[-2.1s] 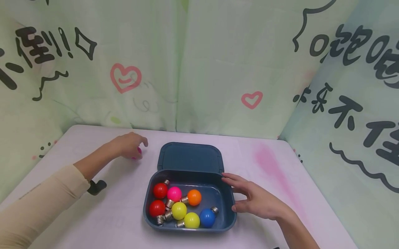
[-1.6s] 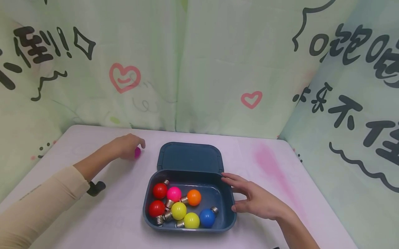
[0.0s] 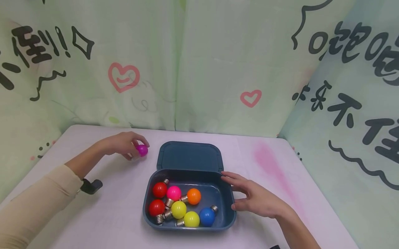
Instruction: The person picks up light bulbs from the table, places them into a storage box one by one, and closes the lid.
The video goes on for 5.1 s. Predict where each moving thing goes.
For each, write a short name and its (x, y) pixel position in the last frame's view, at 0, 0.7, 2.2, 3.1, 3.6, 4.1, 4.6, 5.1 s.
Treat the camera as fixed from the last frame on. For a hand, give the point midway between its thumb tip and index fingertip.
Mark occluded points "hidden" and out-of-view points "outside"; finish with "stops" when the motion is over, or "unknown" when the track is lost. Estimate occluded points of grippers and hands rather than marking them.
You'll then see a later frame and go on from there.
purple light bulb: (142, 150) (161, 149) (220, 183) (217, 191) (216, 195) (214, 197) stops
left hand: (151, 152) (171, 151) (227, 185) (224, 192) (223, 196) (221, 196) (220, 196) (220, 192)

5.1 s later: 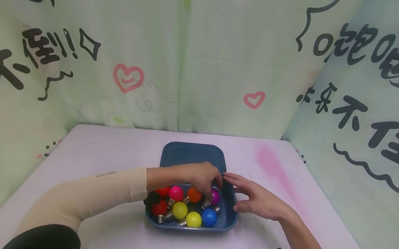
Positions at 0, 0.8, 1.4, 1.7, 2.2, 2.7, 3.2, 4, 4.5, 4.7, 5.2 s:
dark blue box lid: (193, 156) (193, 156) (193, 156) (193, 156) (193, 156) (193, 156) (190, 156) (188, 154) (188, 148) (188, 146) (190, 140)
left hand: (222, 193) (207, 163) (182, 145) (174, 145) (168, 147) (168, 148) (170, 149) (168, 145) (168, 137) (168, 135) (167, 128)
right hand: (232, 188) (231, 188) (232, 189) (231, 189) (233, 171) (231, 155) (227, 156) (226, 153) (227, 146) (228, 143) (232, 137)

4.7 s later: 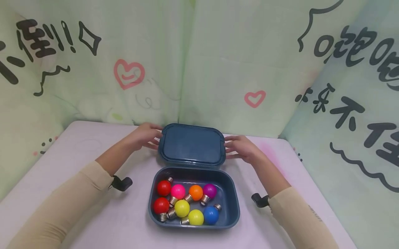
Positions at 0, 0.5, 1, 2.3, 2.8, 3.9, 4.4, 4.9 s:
left hand: (169, 133) (169, 126) (169, 123) (166, 125) (166, 126) (165, 130) (165, 133) (165, 144)
right hand: (229, 142) (233, 136) (240, 135) (239, 136) (237, 138) (239, 142) (239, 145) (241, 149)

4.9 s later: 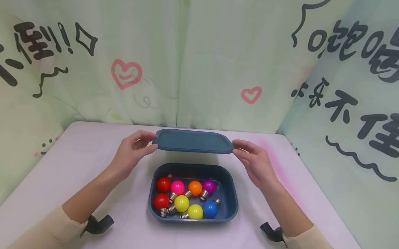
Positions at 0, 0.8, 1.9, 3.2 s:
dark blue box lid: (193, 141) (194, 164) (194, 182) (193, 189)
left hand: (163, 141) (162, 171) (160, 180) (161, 185)
right hand: (238, 145) (239, 171) (240, 188) (238, 190)

